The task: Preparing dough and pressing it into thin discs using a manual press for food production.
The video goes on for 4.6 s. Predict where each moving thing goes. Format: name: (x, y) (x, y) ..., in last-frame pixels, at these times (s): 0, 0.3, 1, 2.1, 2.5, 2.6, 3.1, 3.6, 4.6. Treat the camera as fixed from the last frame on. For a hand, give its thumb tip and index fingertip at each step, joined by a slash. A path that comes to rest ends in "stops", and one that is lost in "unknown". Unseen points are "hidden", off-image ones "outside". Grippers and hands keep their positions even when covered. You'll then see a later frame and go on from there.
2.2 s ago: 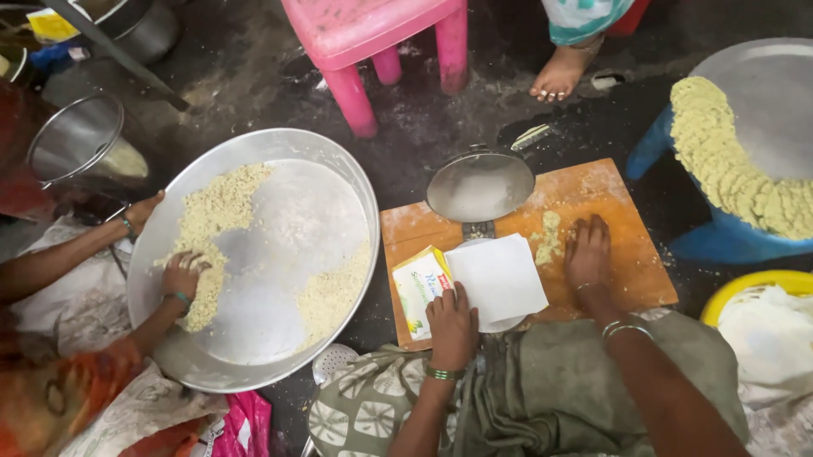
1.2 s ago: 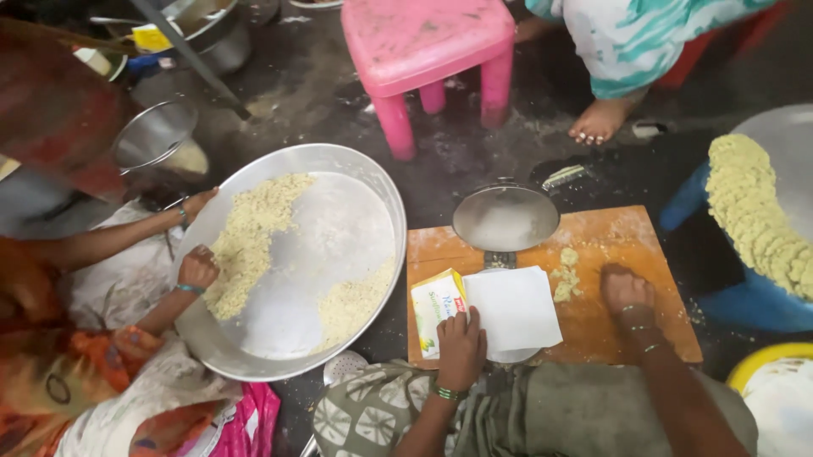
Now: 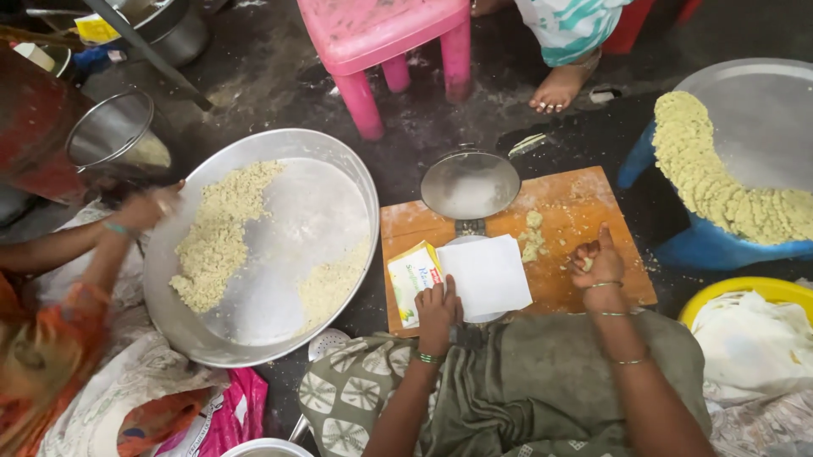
round metal dough press with hinged lid: (470, 185) (470, 185) (470, 185) (470, 185) (470, 185) (470, 185) (470, 185) (489, 263) (484, 274)
yellow and white sunflower oil wrapper: (414, 282) (414, 283) (419, 278) (474, 253) (484, 274) (484, 273) (482, 274) (435, 263) (435, 263)
left hand: (457, 300)/(448, 275) (457, 300)/(449, 275) (467, 296)/(455, 274) (503, 255)/(499, 243) (485, 288)/(484, 271) (491, 299)/(488, 273) (503, 312)/(492, 275) (446, 279)/(462, 283) (465, 313)/(448, 323)
right hand: (609, 225)/(593, 250) (602, 234)/(594, 252) (530, 243)/(534, 268) (532, 229)/(512, 220) (520, 273)/(527, 259) (521, 272)/(530, 258) (493, 177)/(513, 136) (519, 288)/(501, 263) (459, 224)/(475, 233)

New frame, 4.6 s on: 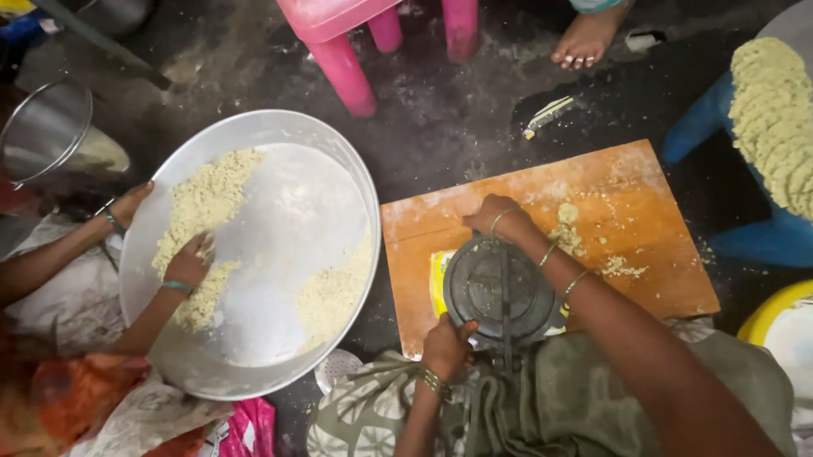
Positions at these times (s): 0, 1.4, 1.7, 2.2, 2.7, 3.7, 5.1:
round metal dough press with hinged lid: (498, 284) (494, 204) (490, 190) (485, 186) stops
yellow and white sunflower oil wrapper: (438, 282) (438, 282) (438, 282) (483, 298) (381, 315) (538, 286) (428, 283)
white square liner sheet: hidden hidden hidden hidden (495, 306) (531, 307) (511, 285)
pale yellow dough portion: hidden hidden hidden hidden (495, 295) (537, 282) hidden
left hand: (477, 323)/(458, 332) (419, 170)/(414, 193) (426, 177)/(424, 190) (527, 299)/(512, 306) (363, 327)/(356, 327) (535, 309)/(534, 301) (474, 313)/(452, 287)
right hand: (464, 219)/(484, 225) (477, 440)/(465, 410) (531, 322)/(556, 305) (521, 327)/(535, 324) (520, 328)/(535, 305) (538, 291)/(522, 279) (584, 232)/(558, 202)

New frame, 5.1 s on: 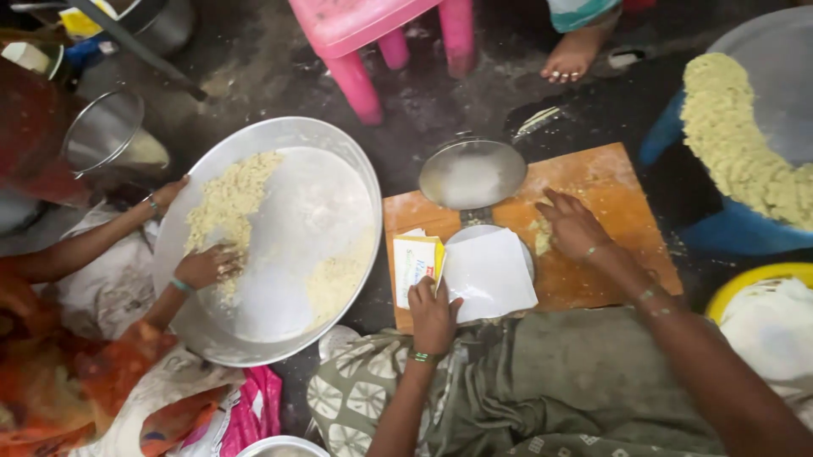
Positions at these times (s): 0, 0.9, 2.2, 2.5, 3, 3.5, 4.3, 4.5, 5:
pale yellow dough portion: hidden hidden hidden (573, 236) (599, 258) (583, 241) (596, 238) (600, 237) (608, 236)
right hand: (564, 232)/(540, 204) (568, 249)/(563, 235) (618, 212)/(609, 237) (600, 214)/(577, 223) (638, 214)/(610, 246) (562, 238)/(567, 236) (562, 234)/(562, 223) (560, 238)/(555, 230) (616, 218)/(609, 221)

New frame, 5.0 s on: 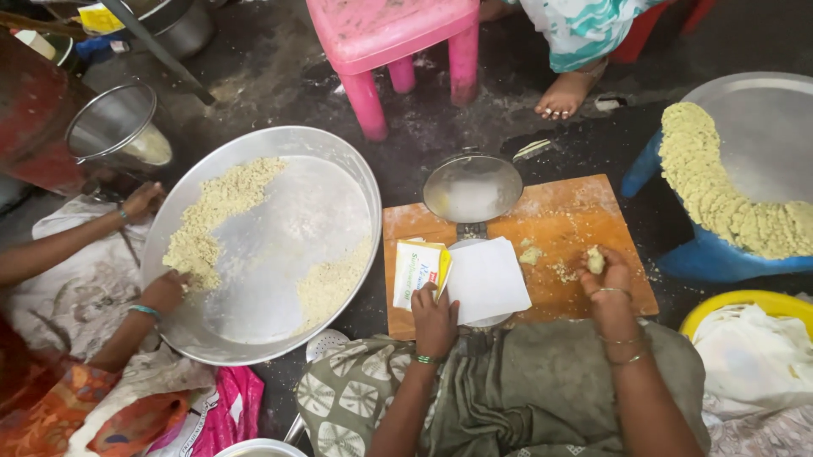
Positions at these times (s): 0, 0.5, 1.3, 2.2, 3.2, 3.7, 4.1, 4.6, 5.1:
round metal dough press with hinged lid: (473, 189) (473, 189) (473, 189) (473, 189) (473, 189) (473, 189) (473, 189) (473, 189) (488, 276)
yellow and white sunflower oil wrapper: (420, 273) (422, 272) (423, 270) (422, 271) (418, 263) (474, 281) (488, 281) (485, 278) (434, 271)
white square liner sheet: (488, 279) (488, 279) (488, 279) (488, 279) (474, 285) (525, 296) stops
pale yellow dough portion: (594, 260) (583, 263) (583, 263) (574, 274) hidden hidden hidden hidden hidden
left hand: (457, 303)/(446, 289) (457, 302)/(445, 287) (458, 302)/(446, 287) (458, 300)/(446, 285) (419, 294)/(418, 269) (515, 284)/(504, 243) (494, 306)/(487, 275) (496, 314)/(490, 279) (438, 286)/(451, 298)
right hand: (602, 244)/(596, 246) (588, 239)/(583, 248) (597, 250)/(582, 253) (594, 249)/(576, 263) (457, 309)/(467, 257) (524, 258)/(524, 250) (538, 260)/(543, 243) (494, 191)/(510, 148) (516, 297)/(502, 274)

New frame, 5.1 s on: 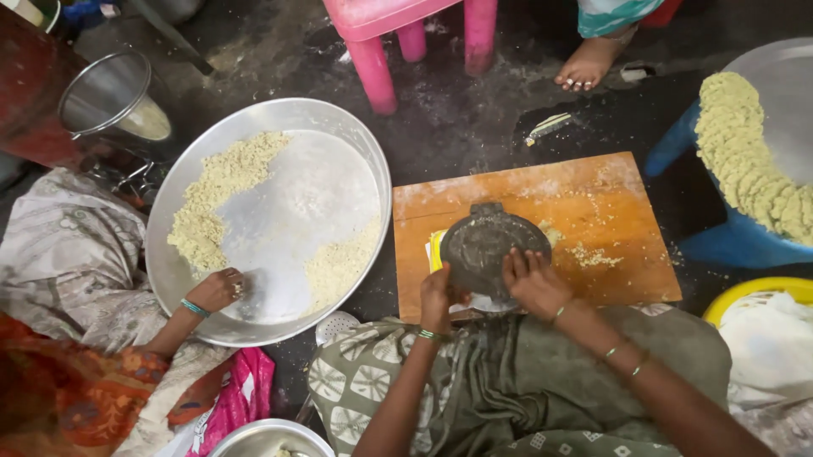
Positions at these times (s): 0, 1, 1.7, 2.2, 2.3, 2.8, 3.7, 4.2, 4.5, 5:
round metal dough press with hinged lid: (494, 256) (487, 259) (500, 262) (509, 207) (502, 188) (493, 170) stops
yellow and white sunflower oil wrapper: (437, 249) (437, 249) (437, 249) (437, 249) (437, 249) (437, 249) (469, 271) (387, 276) (404, 267) (457, 245)
white square liner sheet: (535, 278) (535, 278) (535, 278) (535, 278) (535, 278) (535, 278) (535, 278) (488, 281) (489, 282) (477, 281)
left hand: (442, 267)/(456, 278) (461, 295)/(450, 306) (465, 287)/(455, 302) (450, 192)/(453, 218) (445, 162)/(448, 189) (451, 199)/(460, 225) (505, 273)/(497, 284) (377, 292)/(363, 283) (433, 290)/(416, 288) (482, 266)/(471, 268)
right hand: (523, 277)/(508, 254) (455, 213)/(474, 210) (458, 206)/(467, 215) (453, 349)/(475, 352) (453, 351)/(475, 353) (518, 291)/(544, 266) (517, 295)/(516, 283) (505, 298)/(506, 296) (502, 298)/(505, 297) (510, 282)/(519, 258)

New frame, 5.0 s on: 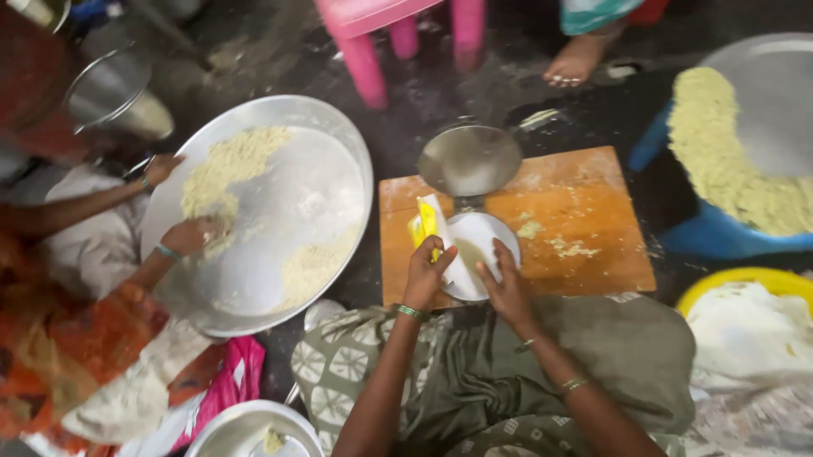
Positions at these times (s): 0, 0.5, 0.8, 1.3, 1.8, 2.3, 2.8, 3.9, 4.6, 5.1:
yellow and white sunflower oil wrapper: (428, 228) (462, 179) (420, 225) (397, 229) (424, 221) (430, 238) (369, 273) (401, 254) stops
white square liner sheet: (438, 260) (485, 233) (451, 252) (451, 257) (460, 244) (487, 241) (471, 244) stops
pale yellow dough portion: (471, 260) (572, 254) outside outside outside stops
left hand: (454, 251)/(445, 253) (444, 229)/(438, 228) (414, 270)/(405, 263) (393, 263)/(389, 251) (446, 274)/(432, 249) (458, 277)/(460, 253) (446, 278)/(422, 252) (449, 278)/(430, 252) stops
right hand: (480, 265)/(491, 243) (596, 244)/(580, 236) outside outside (543, 225)/(564, 201) (527, 234)/(525, 225) (583, 197)/(577, 209) (563, 206)/(563, 224) (552, 217)/(561, 216) (577, 206)/(573, 225)

